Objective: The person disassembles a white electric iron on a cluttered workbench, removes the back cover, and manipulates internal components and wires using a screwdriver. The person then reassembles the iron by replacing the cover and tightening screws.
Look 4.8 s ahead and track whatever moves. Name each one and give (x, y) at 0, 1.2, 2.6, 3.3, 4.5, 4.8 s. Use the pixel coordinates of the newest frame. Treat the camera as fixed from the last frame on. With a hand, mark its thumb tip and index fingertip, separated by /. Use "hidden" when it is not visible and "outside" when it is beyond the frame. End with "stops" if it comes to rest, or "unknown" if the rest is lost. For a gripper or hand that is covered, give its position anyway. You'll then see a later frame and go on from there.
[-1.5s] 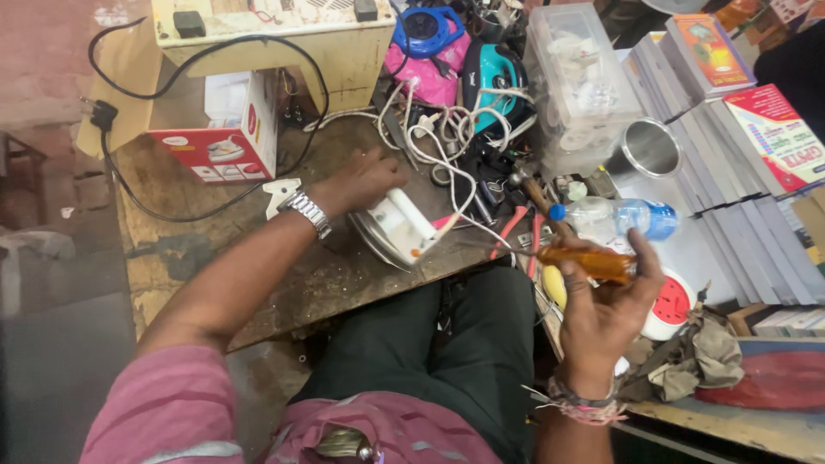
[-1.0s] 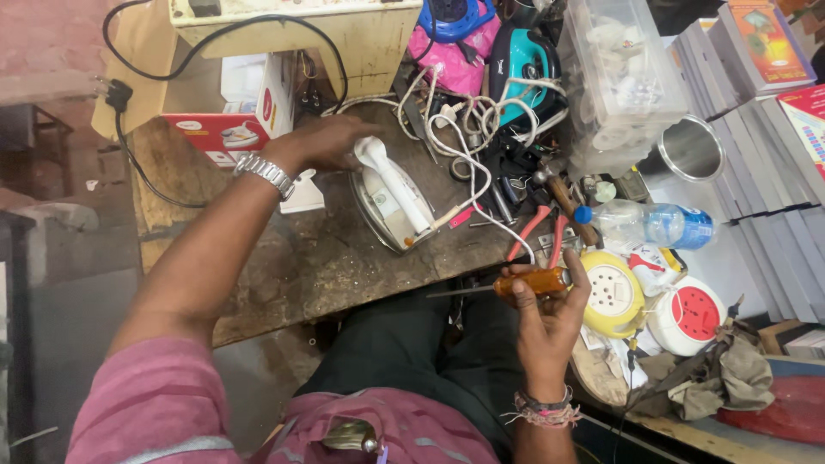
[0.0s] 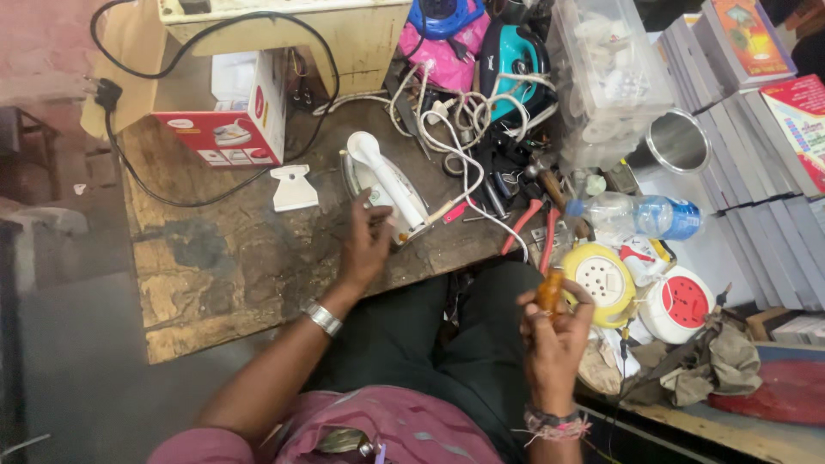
white electric iron: (385, 188) (368, 142) (377, 169) stops
orange-handled screwdriver: (550, 286) (587, 301) (417, 277) (421, 275) (350, 243) (340, 253)
left hand: (392, 219)/(370, 188) (329, 81)/(350, 82) (349, 127)/(375, 155) (353, 128)/(377, 156) (349, 109)/(344, 106) (351, 110)/(350, 109)
right hand: (531, 306)/(560, 283) (458, 248)/(467, 221) (421, 306)/(428, 281) (436, 299)/(426, 286) (384, 266)/(366, 243) (386, 265)/(368, 242)

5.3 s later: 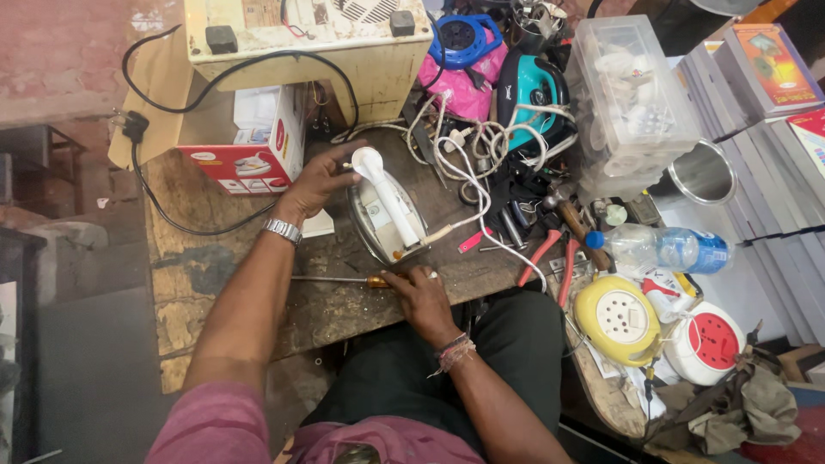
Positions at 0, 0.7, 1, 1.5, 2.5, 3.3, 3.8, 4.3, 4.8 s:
white plastic back cover: (318, 224) (318, 224) (318, 224) (318, 224) (325, 245) (433, 294) (415, 275) stops
left hand: (368, 178)/(373, 137) (356, 188)/(347, 157) (305, 227)/(290, 209) (324, 237)/(285, 207) (315, 224)/(290, 219) (427, 296)/(411, 277) (408, 279)/(388, 220) (402, 270)/(396, 227) (410, 270)/(404, 229)
right hand: (398, 291)/(384, 271) (401, 298)/(403, 270) (389, 305)/(383, 285) (414, 285)/(417, 272) (407, 294)/(406, 276) (417, 295)/(445, 264) (408, 280)/(434, 248) (404, 271)/(433, 246) (404, 281)/(427, 246)

